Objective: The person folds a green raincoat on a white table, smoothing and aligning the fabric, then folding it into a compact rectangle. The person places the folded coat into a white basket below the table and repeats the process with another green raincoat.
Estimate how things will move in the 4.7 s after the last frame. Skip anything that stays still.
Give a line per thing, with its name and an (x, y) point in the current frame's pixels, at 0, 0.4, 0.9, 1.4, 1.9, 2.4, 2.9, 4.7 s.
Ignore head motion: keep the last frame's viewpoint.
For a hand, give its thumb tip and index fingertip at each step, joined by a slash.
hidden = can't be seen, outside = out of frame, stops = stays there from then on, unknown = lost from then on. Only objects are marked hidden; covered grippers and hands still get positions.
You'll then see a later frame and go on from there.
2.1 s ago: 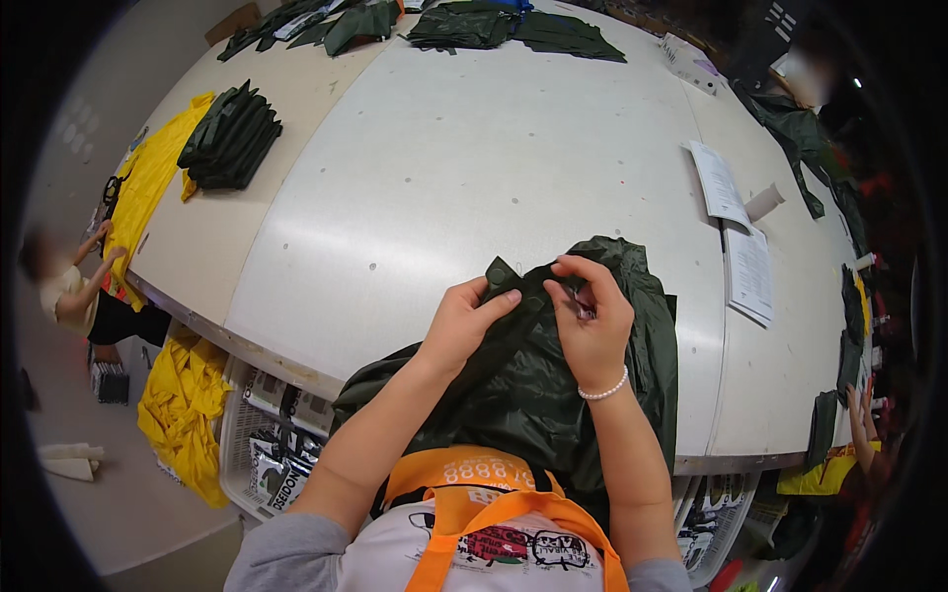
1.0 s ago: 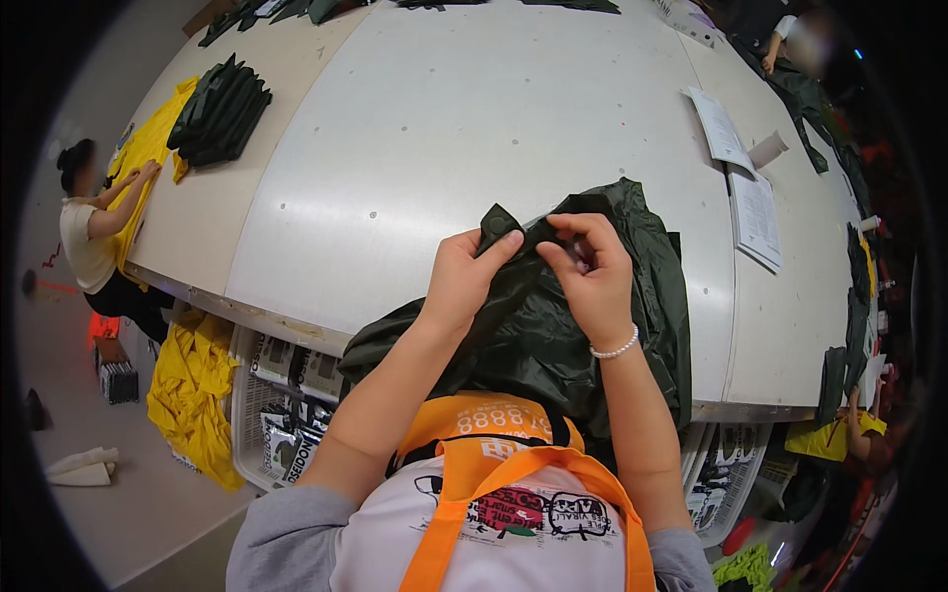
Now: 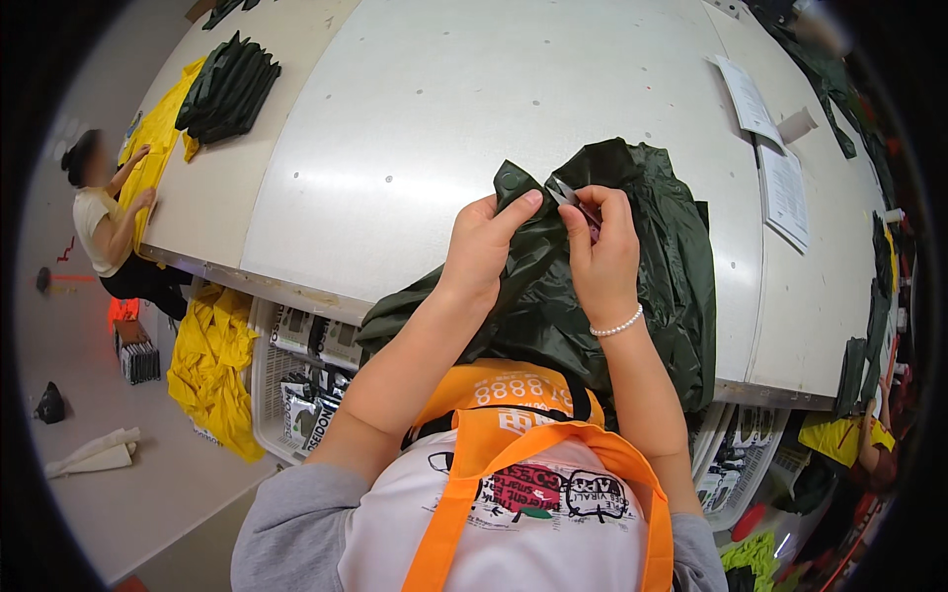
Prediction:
dark green raincoat: (548, 296) (548, 295) (567, 298) (583, 281) (589, 305) (578, 296) (563, 283) (559, 295)
pink-handled thread snips: (578, 206) (578, 206) (591, 213) (602, 246) (612, 282) (652, 271) (679, 232) hidden
left hand: (535, 194)/(542, 202) (537, 201)/(544, 202) (555, 213)/(557, 215) (541, 212)/(542, 202) (529, 253)/(541, 254) (532, 277)/(544, 277) (544, 211)/(553, 214) (548, 231)/(549, 224)
right hand: (562, 208)/(583, 200) (564, 210)/(583, 201) (577, 203)/(577, 183) (633, 388)/(649, 397) (608, 268)/(595, 238) (613, 260)/(612, 246) (643, 204)/(654, 187) (601, 237)/(603, 230)

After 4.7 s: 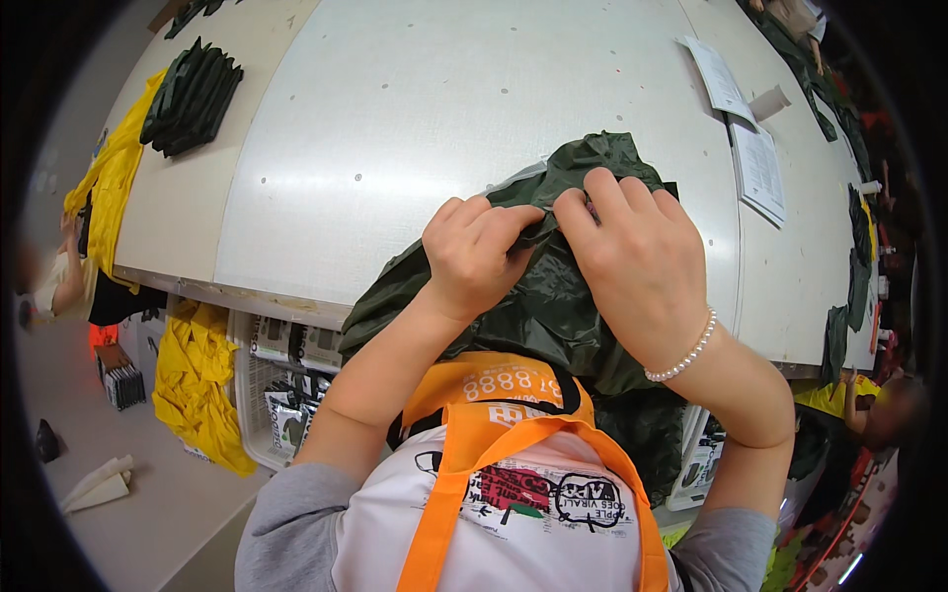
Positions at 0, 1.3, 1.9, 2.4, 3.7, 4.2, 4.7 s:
dark green raincoat: (545, 289) (611, 237) (644, 219) (648, 228) (661, 227) (677, 222) (674, 227)
pink-handled thread snips: hidden (678, 176) (691, 160) (689, 161) (702, 160) (713, 145) (714, 191)
left hand: (529, 223)/(531, 217) (654, 161)/(631, 135) (671, 135)/(663, 140) (679, 143)/(667, 143) (684, 152)/(677, 145) (685, 153)/(689, 147) (683, 174)/(693, 176)
right hand: (586, 228)/(588, 221) (663, 171)/(660, 168) (679, 151)/(682, 146) (678, 150)/(675, 150) (687, 153)/(680, 157) (710, 145)/(699, 151) (712, 190)/(712, 193)

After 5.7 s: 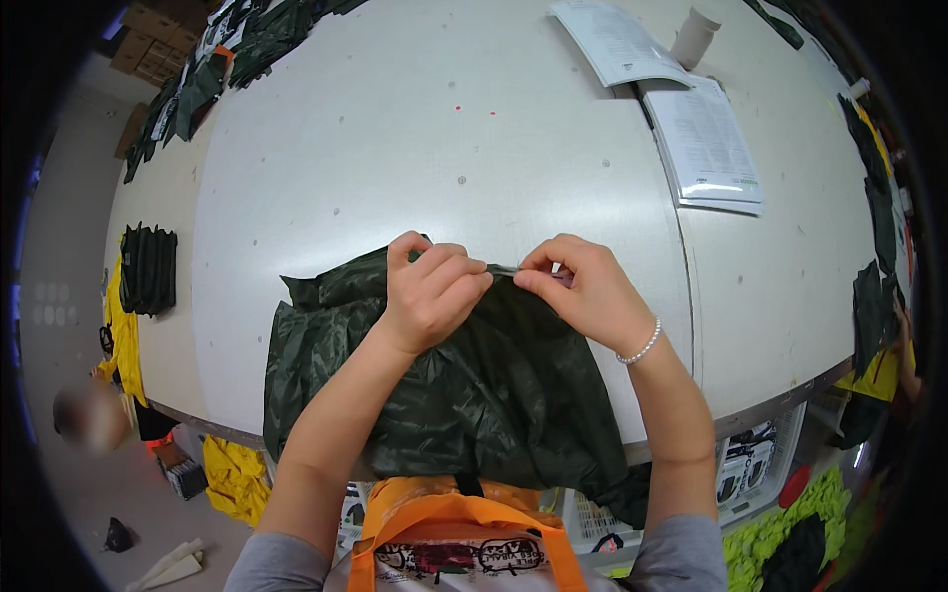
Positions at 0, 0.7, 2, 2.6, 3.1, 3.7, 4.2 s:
dark green raincoat: (467, 377) (467, 375) (456, 372) (445, 376) (441, 372) (452, 348) (363, 402)
pink-handled thread snips: (526, 272) (525, 270) (571, 218) (499, 237) (632, 254) (714, 270) (714, 270)
left hand: (481, 273)/(481, 277) (481, 274)/(481, 279) (487, 248)/(479, 241) (482, 239)/(477, 234) (471, 245)/(458, 222) (424, 387)/(412, 365) (396, 366)/(411, 359)
right hand: (521, 276)/(533, 275) (522, 279)/(528, 277) (545, 222)/(544, 232) (501, 243)/(499, 242) (535, 229)/(536, 227) (557, 367)/(588, 327) (453, 431)/(443, 406)

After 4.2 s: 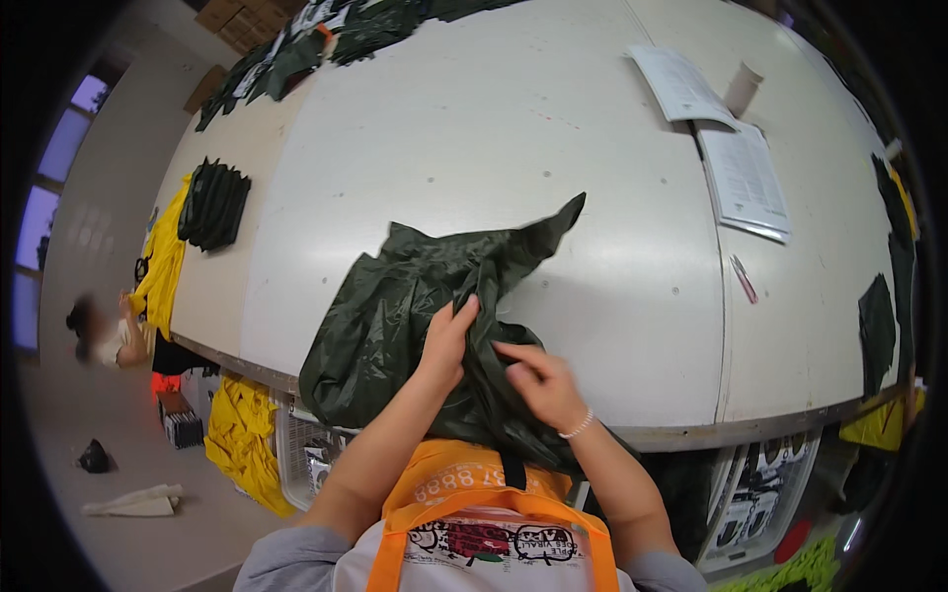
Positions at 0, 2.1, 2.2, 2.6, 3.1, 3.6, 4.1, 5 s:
dark green raincoat: (437, 326) hidden (334, 236) (387, 245) (435, 253) (410, 273) (422, 270) (403, 287)

